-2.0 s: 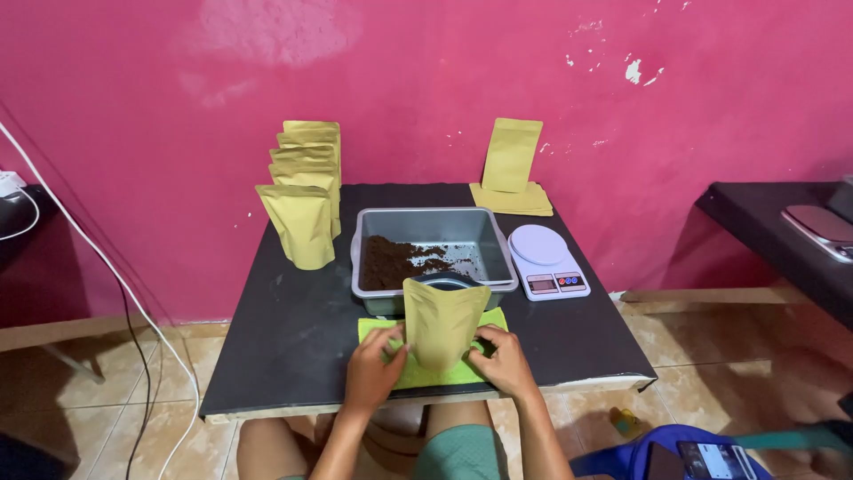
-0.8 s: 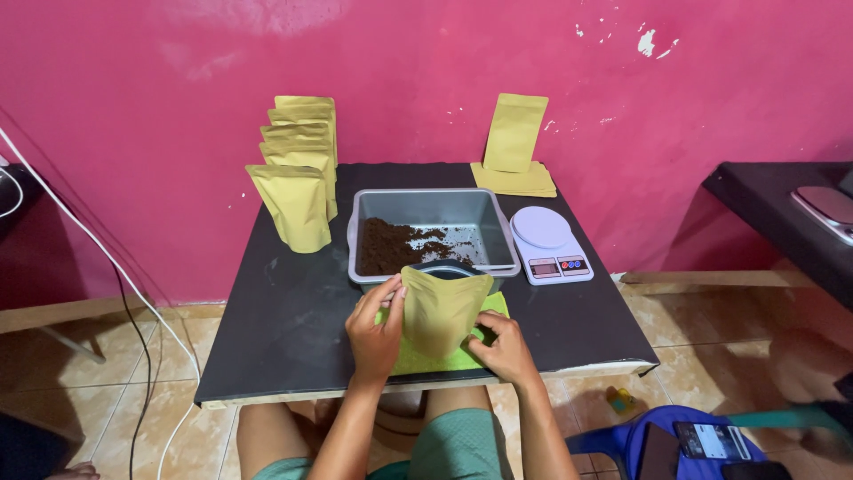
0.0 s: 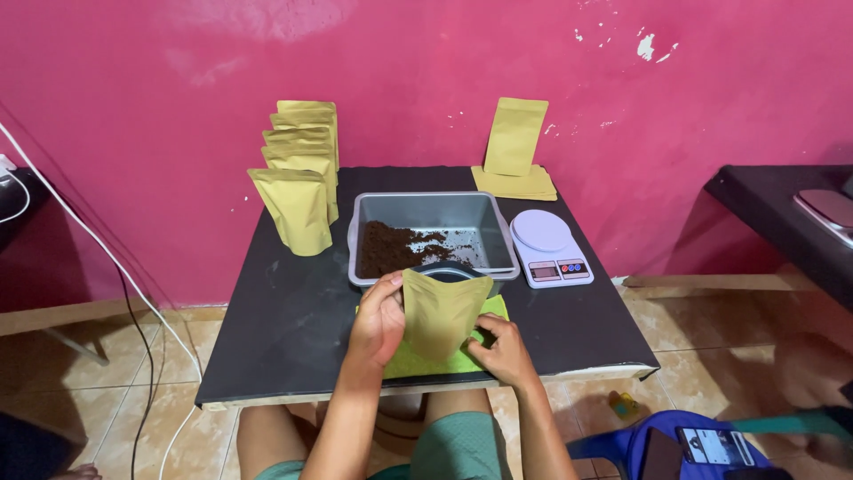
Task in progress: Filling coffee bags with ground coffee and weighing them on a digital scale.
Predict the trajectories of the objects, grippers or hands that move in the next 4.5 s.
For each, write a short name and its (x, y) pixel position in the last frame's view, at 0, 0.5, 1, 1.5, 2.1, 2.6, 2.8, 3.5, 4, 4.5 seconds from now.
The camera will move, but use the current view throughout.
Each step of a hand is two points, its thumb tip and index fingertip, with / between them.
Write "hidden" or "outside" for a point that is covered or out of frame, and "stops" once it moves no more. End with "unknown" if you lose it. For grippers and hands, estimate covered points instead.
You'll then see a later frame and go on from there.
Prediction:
open kraft paper coffee pouch: (441, 315) (442, 316) (440, 317) (441, 315) (441, 315) (442, 315) (442, 316) (451, 291) (437, 298) (442, 306)
left hand: (397, 280)/(407, 274) (401, 283)/(408, 277) (398, 281)/(402, 278) (397, 280)/(403, 277) (397, 281)/(403, 276) (397, 283)/(404, 276) (396, 283)/(404, 277) (414, 314)/(415, 318) (407, 333)/(407, 332) (396, 295)/(402, 283)
right hand: (471, 343)/(465, 334) (470, 344)/(465, 336) (470, 343)/(464, 333) (470, 342)/(466, 334) (469, 343)/(465, 334) (471, 342)/(466, 335) (470, 342)/(467, 334) (472, 310)/(468, 313) (466, 332)/(465, 329) (464, 333)/(465, 330)

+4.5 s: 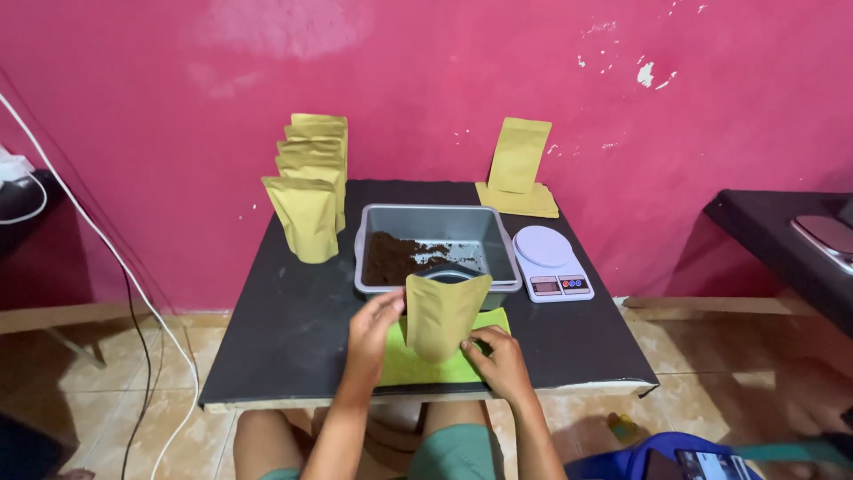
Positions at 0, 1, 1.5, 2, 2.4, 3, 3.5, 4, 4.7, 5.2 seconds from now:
left hand: (399, 303)/(404, 292) (401, 286)/(407, 282) (401, 285)/(406, 284) (404, 315)/(409, 315) (407, 316)/(408, 312) (410, 343)/(409, 334) stops

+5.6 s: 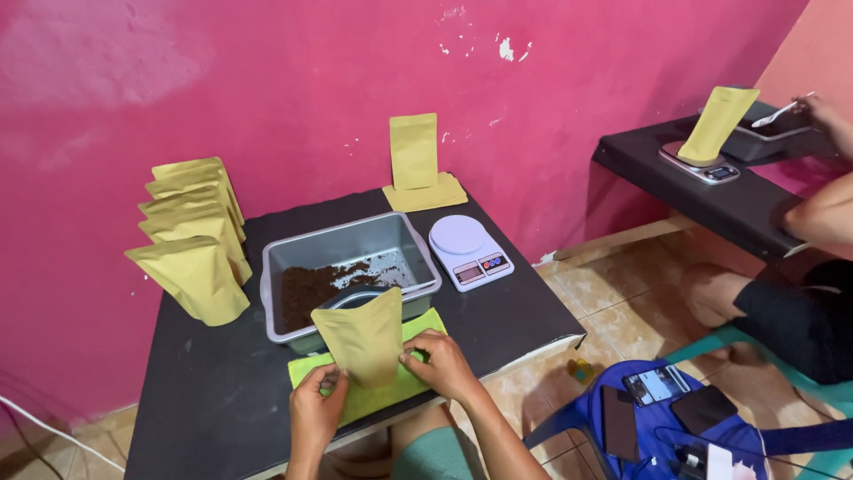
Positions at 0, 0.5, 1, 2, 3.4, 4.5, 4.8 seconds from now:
open kraft paper coffee pouch: (364, 337) (363, 336) (368, 297) (376, 330) stops
left hand: (346, 374)/(344, 370) (346, 375)/(343, 370) (336, 340)/(337, 333) (351, 374)/(350, 369) (356, 378)/(351, 368) (347, 372)/(346, 374) (346, 375)/(344, 372)
right hand: (402, 356)/(401, 353) (402, 354)/(402, 352) (401, 321)/(403, 323) (404, 348)/(401, 343) (407, 350)/(405, 345) (401, 351)/(400, 350) (403, 352)/(400, 351)

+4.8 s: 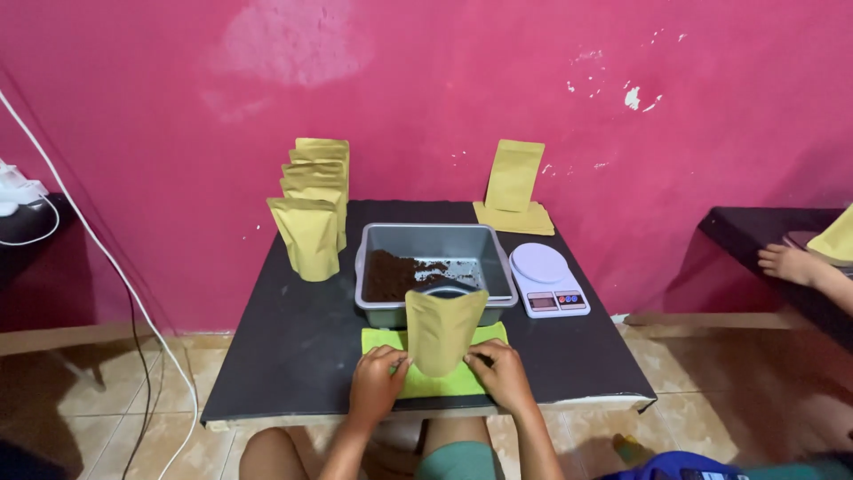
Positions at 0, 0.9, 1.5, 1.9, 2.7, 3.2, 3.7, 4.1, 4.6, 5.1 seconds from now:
open kraft paper coffee pouch: (441, 331) (485, 278) (448, 327) (448, 327) (464, 310) (445, 335) (482, 248) (455, 332) (454, 334) (492, 237)
left hand: (409, 361)/(408, 358) (426, 304)/(430, 299) (415, 359)/(414, 355) (417, 357)/(415, 352) (419, 332)/(418, 325) (414, 358)/(414, 350) (427, 276)/(425, 273) (423, 355)/(422, 347) (420, 363)/(420, 358) (431, 278)/(431, 278)
right hand: (467, 357)/(464, 355) (497, 300)/(497, 300) (469, 351)/(469, 352) (470, 352)/(469, 343) (485, 335)/(485, 333) (467, 362)/(468, 352) (500, 277)/(503, 279) (474, 351)/(476, 339) (475, 357)/(476, 349) (505, 274)/(503, 275)

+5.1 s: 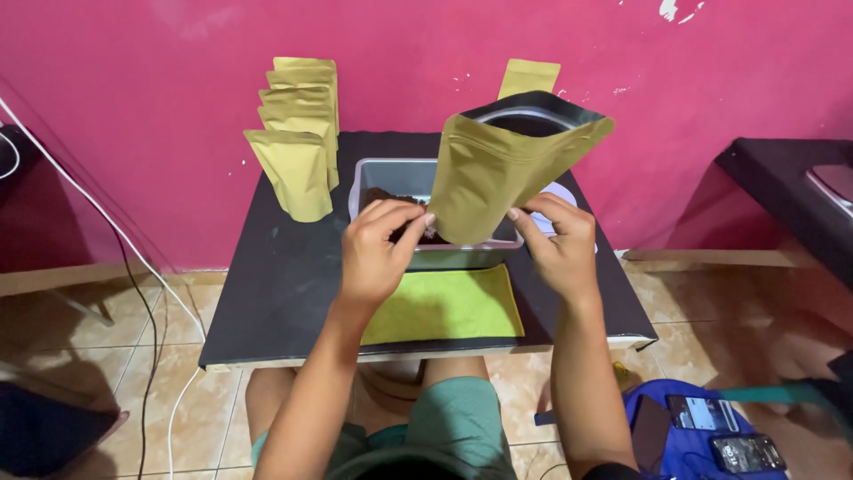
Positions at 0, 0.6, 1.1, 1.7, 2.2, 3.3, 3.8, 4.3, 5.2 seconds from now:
open kraft paper coffee pouch: (498, 171) (449, 272) (447, 272) (490, 191) (445, 269) (448, 237) (442, 257) (436, 274) (449, 272)
left hand: (429, 218)/(429, 217) (412, 305)/(413, 297) (412, 305)/(411, 299) (419, 232)/(419, 228) (412, 300)/(408, 293) (411, 271)/(412, 261) unknown
right hand: (511, 212)/(509, 213) (469, 299)/(469, 284) (469, 297)/(467, 286) (498, 228)/(501, 229) (463, 296)/(464, 280) (476, 268)/(473, 264) unknown

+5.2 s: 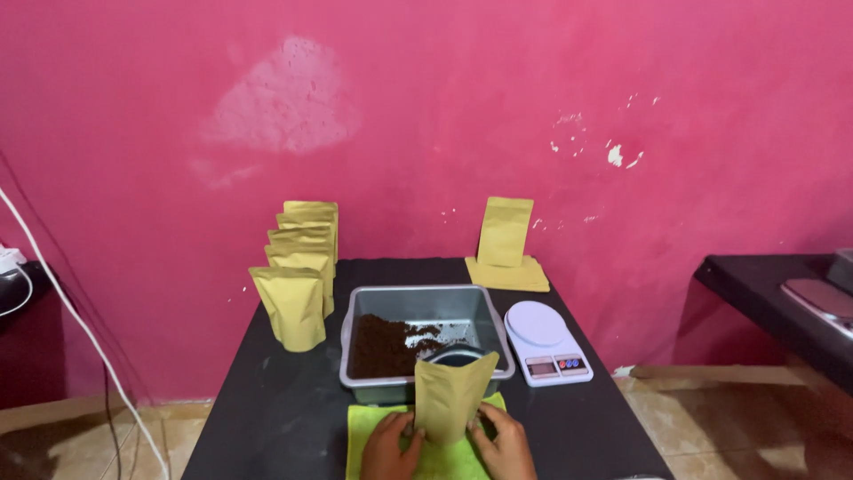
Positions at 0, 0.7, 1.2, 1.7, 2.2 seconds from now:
open kraft paper coffee pouch: (449, 396) (467, 361) (453, 397) stops
left hand: (420, 428)/(416, 419) (424, 395)/(423, 385) (408, 431)/(414, 418) unknown
right hand: (471, 422)/(472, 404) (490, 388)/(485, 381) (475, 427)/(472, 421) stops

